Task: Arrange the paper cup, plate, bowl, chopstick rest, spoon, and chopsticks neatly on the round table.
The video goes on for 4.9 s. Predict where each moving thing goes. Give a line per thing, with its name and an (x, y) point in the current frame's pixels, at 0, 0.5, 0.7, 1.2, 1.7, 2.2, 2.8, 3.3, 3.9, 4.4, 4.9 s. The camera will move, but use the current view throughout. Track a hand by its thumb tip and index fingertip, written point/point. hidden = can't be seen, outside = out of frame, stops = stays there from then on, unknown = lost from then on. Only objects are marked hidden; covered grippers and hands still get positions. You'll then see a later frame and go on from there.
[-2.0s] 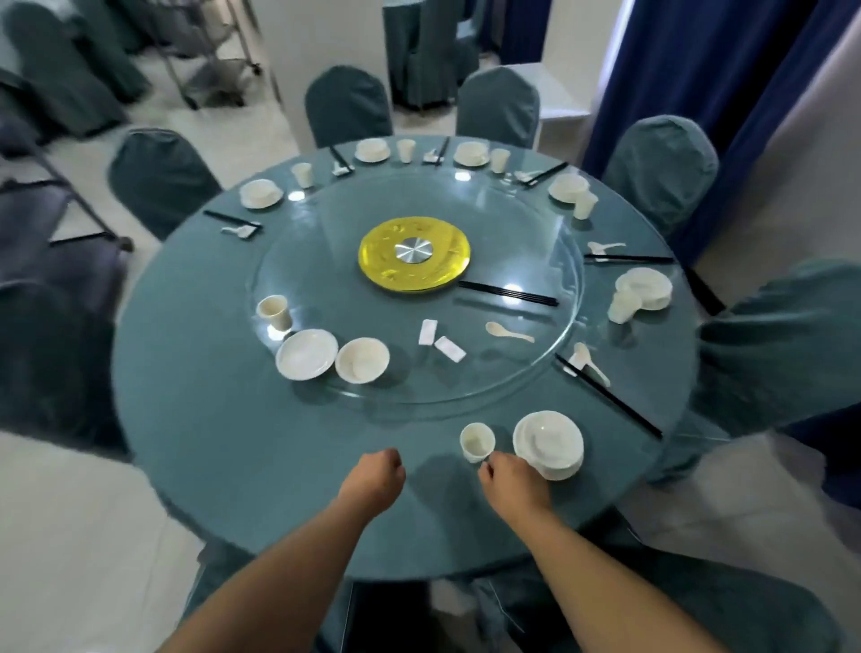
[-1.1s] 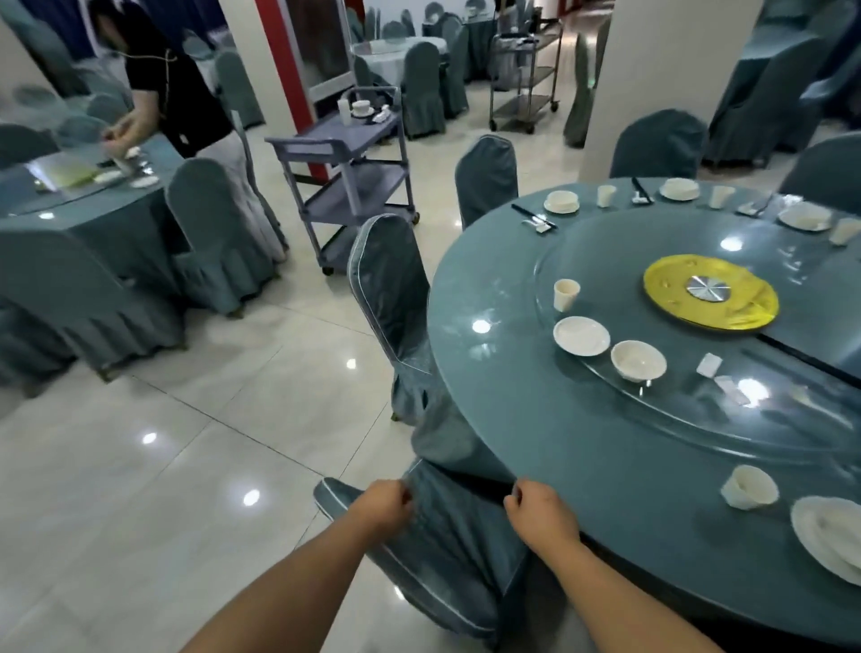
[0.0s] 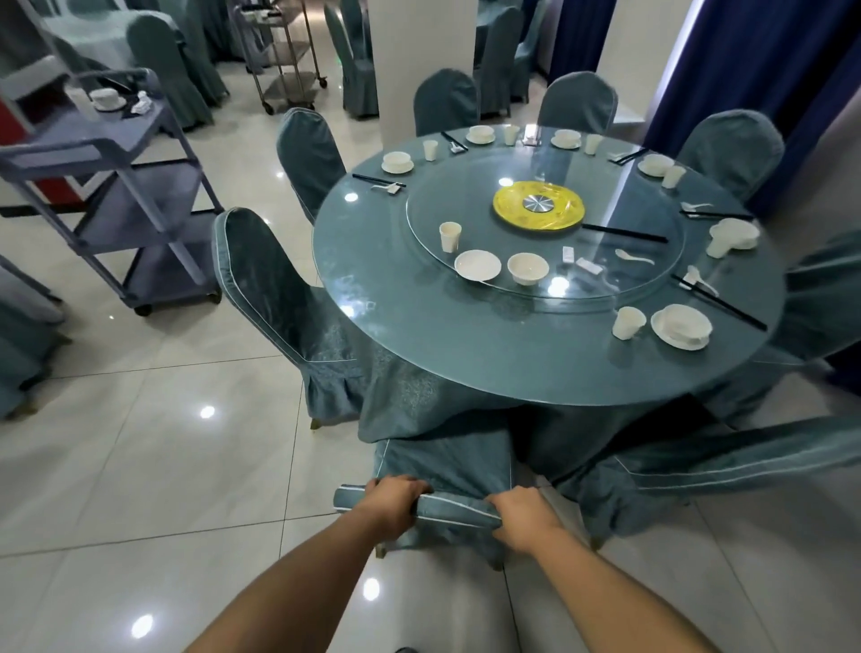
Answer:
teal covered chair: (441, 493) (436, 517) (424, 515) (508, 551) stops
left hand: (415, 509)/(435, 492) (379, 538)/(397, 529) (349, 526)/(366, 517) (288, 440)/(284, 445) (283, 323)/(274, 340) (335, 275)/(324, 281) (404, 242)/(398, 247) (442, 238)/(439, 240) (453, 257)/(453, 261) (447, 256)/(450, 261) (442, 254)/(446, 259)
right hand: (496, 526)/(488, 511) (471, 582)/(473, 558) (405, 567)/(441, 555) (356, 448)/(355, 457) (360, 337)/(363, 346) (388, 291)/(389, 299) (439, 276)/(439, 282) (485, 263)/(482, 264) (480, 275)/(481, 279) stops

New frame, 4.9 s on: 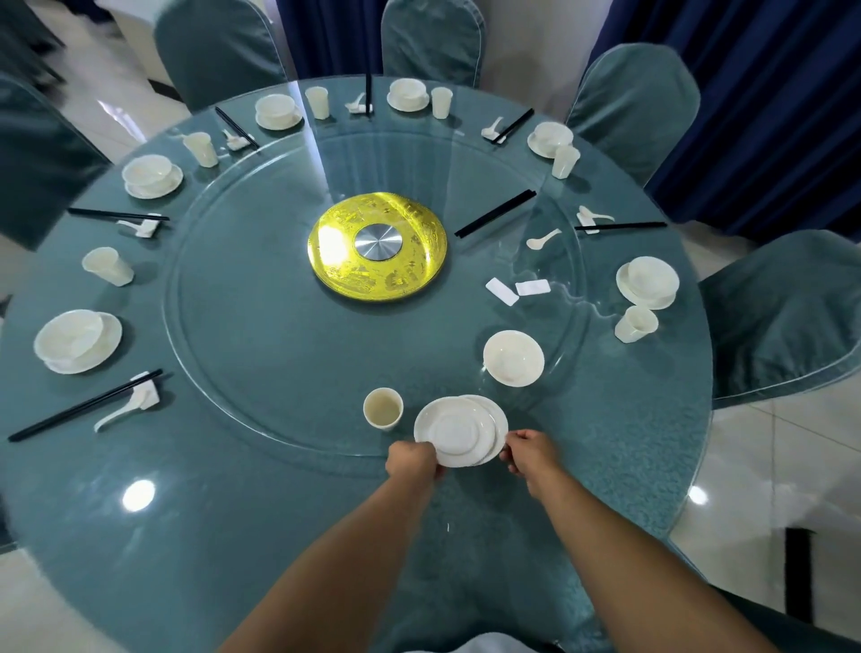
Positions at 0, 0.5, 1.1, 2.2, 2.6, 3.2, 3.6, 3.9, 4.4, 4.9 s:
white plate: (453, 431) (451, 437) (571, 468) (597, 460) stops
white plate: (490, 424) (447, 402) stops
white bowl: (514, 358) (514, 358) (514, 358) (514, 358) (511, 361) (518, 361) (519, 356) (555, 358) (607, 442) (606, 454)
left hand: (430, 461)/(431, 455) (432, 468)/(428, 465) (525, 470)/(535, 477) (506, 387)/(508, 398) (487, 356)/(477, 358) (486, 349)/(492, 351) (492, 343)/(494, 343) (528, 339)/(533, 339) (577, 416)/(583, 425) (575, 430)/(582, 433)
right hand: (510, 440)/(502, 443) (492, 422)/(485, 437) (604, 492)/(599, 495) (601, 414)/(593, 429) (548, 375)/(550, 370) (549, 372)/(541, 371) (546, 366)/(545, 366) (589, 371)/(582, 370) (643, 459)/(631, 461) (646, 474)/(634, 470)

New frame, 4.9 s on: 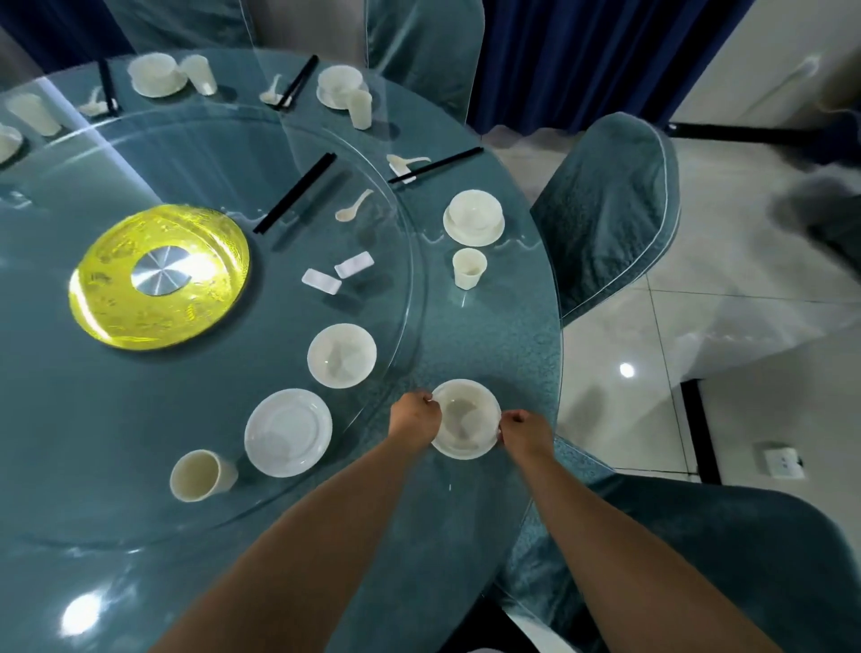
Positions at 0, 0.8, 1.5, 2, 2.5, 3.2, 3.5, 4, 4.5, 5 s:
white paper cup: hidden hidden (202, 466) (194, 458) (362, 495) (401, 494) stops
left hand: (424, 408)/(437, 405) (218, 469)/(204, 443) (208, 479)/(193, 446) (212, 477)/(183, 429) (379, 516)/(355, 469) (425, 461)/(387, 439) (379, 437)/(373, 411) (349, 458)/(342, 432) (280, 519)/(272, 486) (309, 466)/(303, 430)
right hand: (505, 422)/(495, 421) (345, 424)/(330, 433) (359, 438)/(348, 448) (350, 428)/(333, 438) (453, 454)/(435, 450) (485, 443)/(464, 439) (486, 426)/(467, 423) (466, 419)/(445, 416) (415, 413)/(395, 416) (363, 417)/(352, 420)

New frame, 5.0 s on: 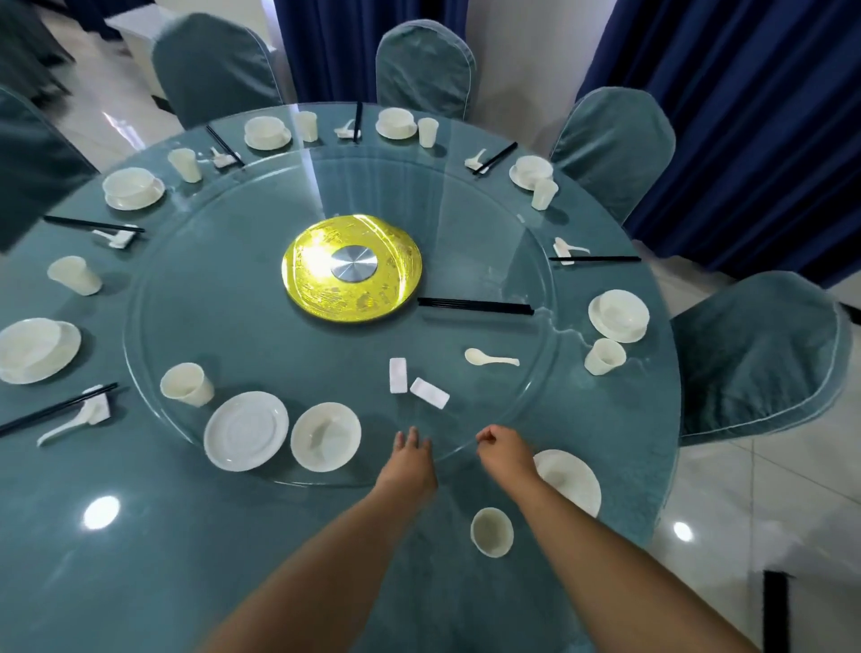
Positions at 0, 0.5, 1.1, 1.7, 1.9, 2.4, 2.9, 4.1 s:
white chopstick rest: (429, 393) (380, 409) (387, 405) (560, 410) (573, 413) (576, 402) stops
pair of black chopsticks: (475, 306) (475, 306) (475, 306) (475, 306) (475, 306) (475, 306) (475, 306) (423, 358)
left hand: (420, 468)/(421, 434) (362, 471)/(356, 429) (337, 467)/(339, 428) (453, 416)/(408, 381) (460, 417)/(416, 379) (475, 407)/(431, 372) (462, 415)/(421, 378) (388, 448)/(363, 397)
right hand: (485, 446)/(474, 445) (376, 425)/(389, 416) (388, 415)/(400, 405) (575, 423)/(566, 402) (590, 421)/(579, 403) (569, 406)/(588, 391) (560, 408)/(576, 381) (453, 387)/(444, 379)

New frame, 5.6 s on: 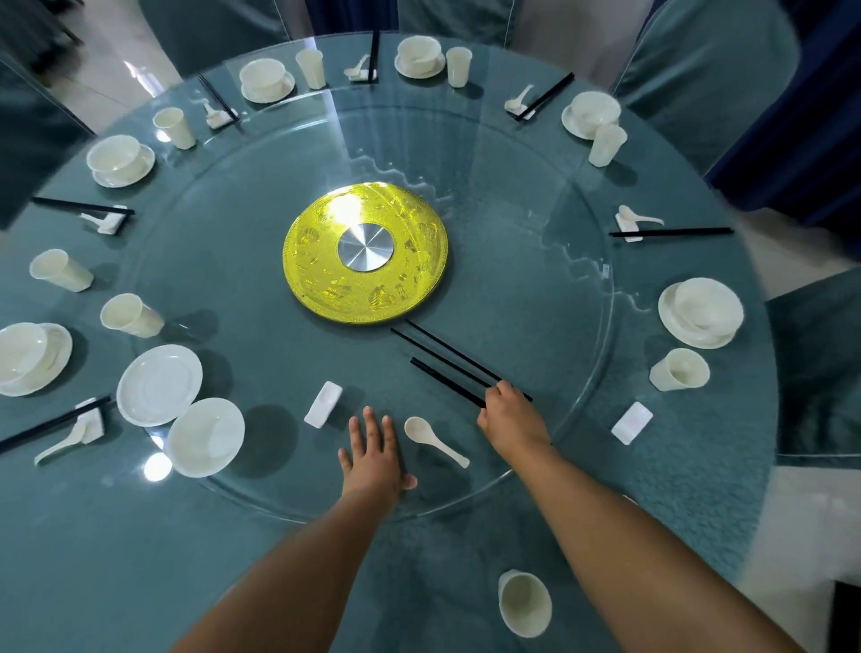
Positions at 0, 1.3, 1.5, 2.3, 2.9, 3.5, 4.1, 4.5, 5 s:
pair of black chopsticks: (465, 392) (646, 462) (653, 463) (665, 470) stops
white soup spoon: (432, 439) (432, 439) (432, 439) (454, 424) (483, 418) (634, 409) (647, 419) stops
left hand: (412, 478)/(382, 416) (491, 445)/(442, 397) (485, 447)/(437, 399) (440, 469)/(404, 413) (458, 461)/(417, 408) (510, 431)/(457, 391) (518, 421)/(465, 383) (501, 433)/(482, 417) (422, 600)/(424, 589)
right hand: (493, 404)/(493, 401) (673, 483)/(680, 475) (645, 461)/(652, 452) (481, 434)/(486, 436) (513, 426)/(515, 430) (663, 433)/(663, 438) (671, 443)/(675, 448) (683, 464)/(681, 475) (579, 582)/(581, 593)

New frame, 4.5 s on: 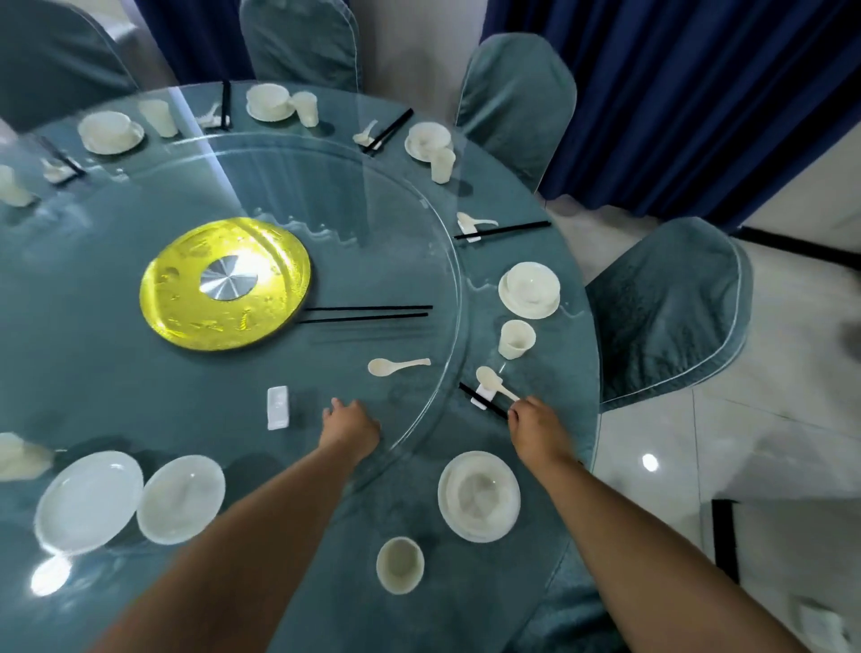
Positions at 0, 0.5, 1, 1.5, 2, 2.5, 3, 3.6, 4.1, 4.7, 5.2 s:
left hand: (369, 420)/(355, 411) (295, 583)/(302, 575) outside outside outside outside outside outside outside outside outside
right hand: (515, 410)/(517, 421) (424, 521)/(430, 532) outside outside outside outside outside outside outside outside outside

